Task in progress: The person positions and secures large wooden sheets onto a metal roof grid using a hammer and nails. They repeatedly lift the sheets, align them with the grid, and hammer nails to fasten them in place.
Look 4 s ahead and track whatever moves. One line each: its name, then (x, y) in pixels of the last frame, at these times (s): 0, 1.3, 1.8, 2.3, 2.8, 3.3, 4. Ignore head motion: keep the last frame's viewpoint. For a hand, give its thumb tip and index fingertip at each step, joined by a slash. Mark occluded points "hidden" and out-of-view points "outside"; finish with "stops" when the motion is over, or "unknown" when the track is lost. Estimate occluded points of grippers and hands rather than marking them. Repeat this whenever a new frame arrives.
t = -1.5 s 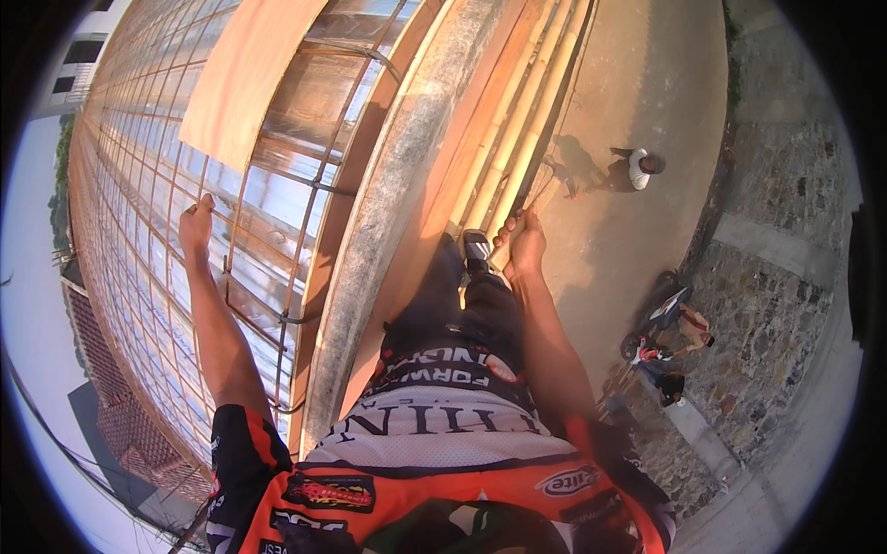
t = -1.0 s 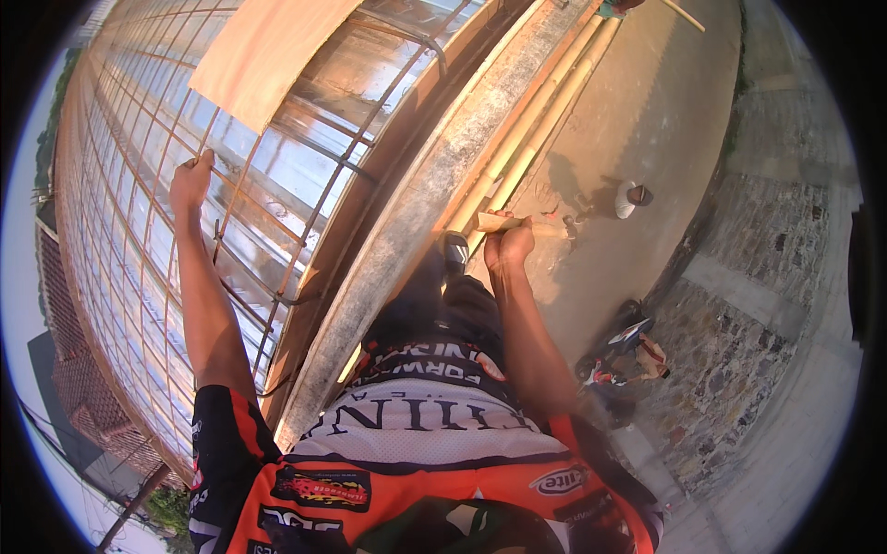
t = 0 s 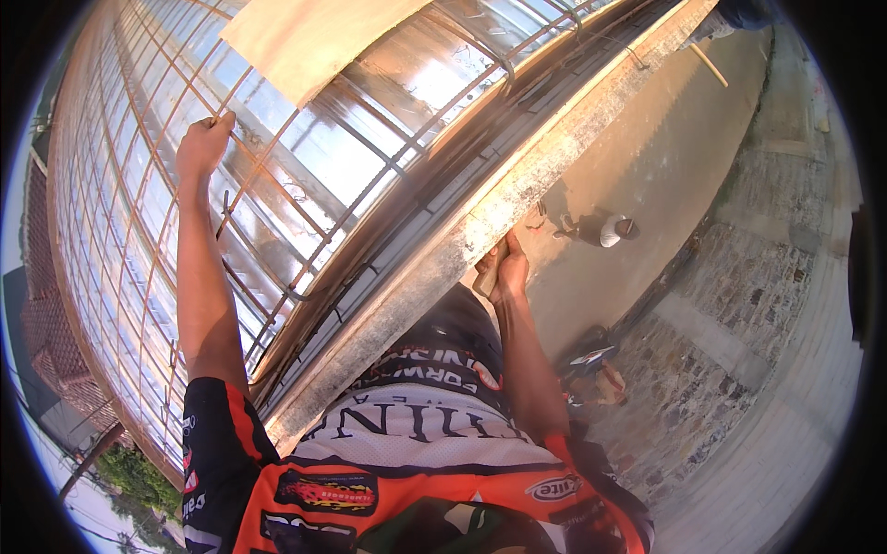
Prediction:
claw hammer with wooden handle: (499, 252) (542, 14) (540, 18) outside (430, 6) outside hidden
left hand: (230, 117)/(222, 132) (235, 118)/(228, 135) (240, 114)/(233, 123) (235, 113)/(226, 127) (220, 127)/(215, 144) (213, 131)/(205, 149) (208, 140)/(201, 160)
right hand: (511, 231)/(498, 235) (562, 16)/outside (547, 24)/(545, 4) outside outside outside outside

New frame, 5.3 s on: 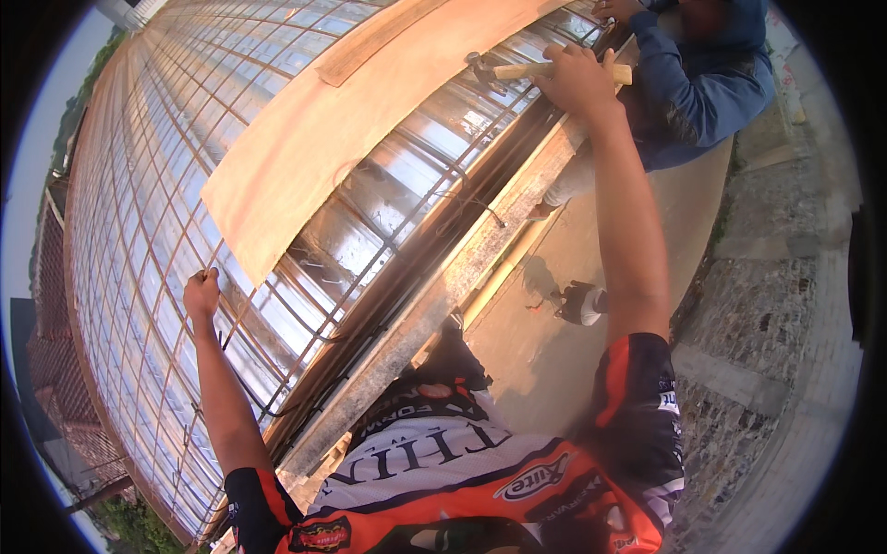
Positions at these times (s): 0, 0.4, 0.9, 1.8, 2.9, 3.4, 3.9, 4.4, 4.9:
left hand: (212, 269)/(212, 277) (211, 273)/(211, 285) (207, 272)/(205, 285) (212, 271)/(211, 283) (225, 256)/(218, 263) (228, 257)/(223, 265) (225, 262)/(222, 272) stops
right hand: (542, 75)/(550, 50) (586, 203)/(584, 206) (498, 248)/(473, 246) (509, 253)/(504, 249) (332, 373)/(345, 352) (346, 364)/(354, 347) (337, 378)/(350, 349) (342, 381)/(355, 351) (347, 378)/(353, 352)

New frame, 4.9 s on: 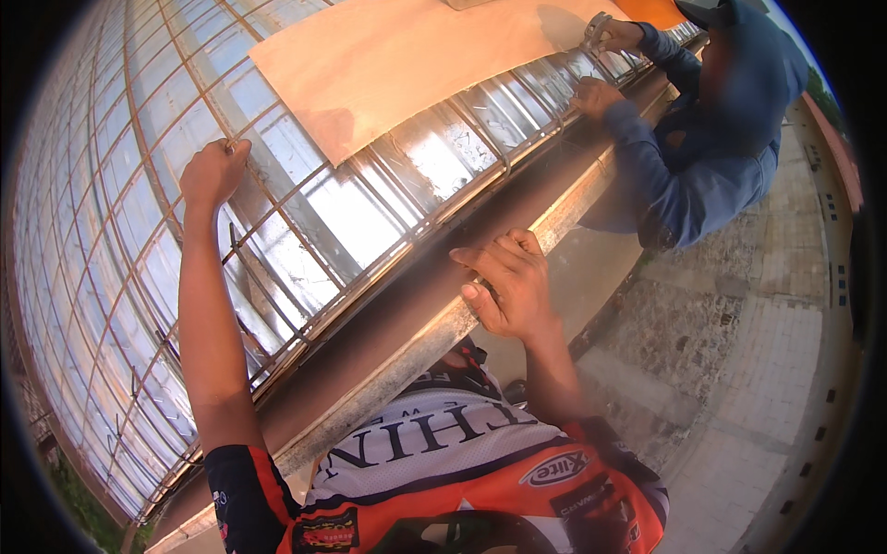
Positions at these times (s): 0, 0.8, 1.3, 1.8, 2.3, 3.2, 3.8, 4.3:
left hand: (245, 144)/(228, 159) (245, 146)/(228, 161) (240, 141)/(223, 164) (234, 134)/(215, 151) (240, 127)/(221, 138) (249, 130)/(227, 134) (239, 134)/(224, 143) (238, 138)/(222, 144)
right hand: (461, 286)/(464, 258) (470, 296)/(472, 261) (461, 279)/(473, 264) (461, 279)/(472, 265) (461, 265)/(470, 254) (442, 323)/(433, 324) (423, 291)/(395, 284) (406, 291)/(383, 280)

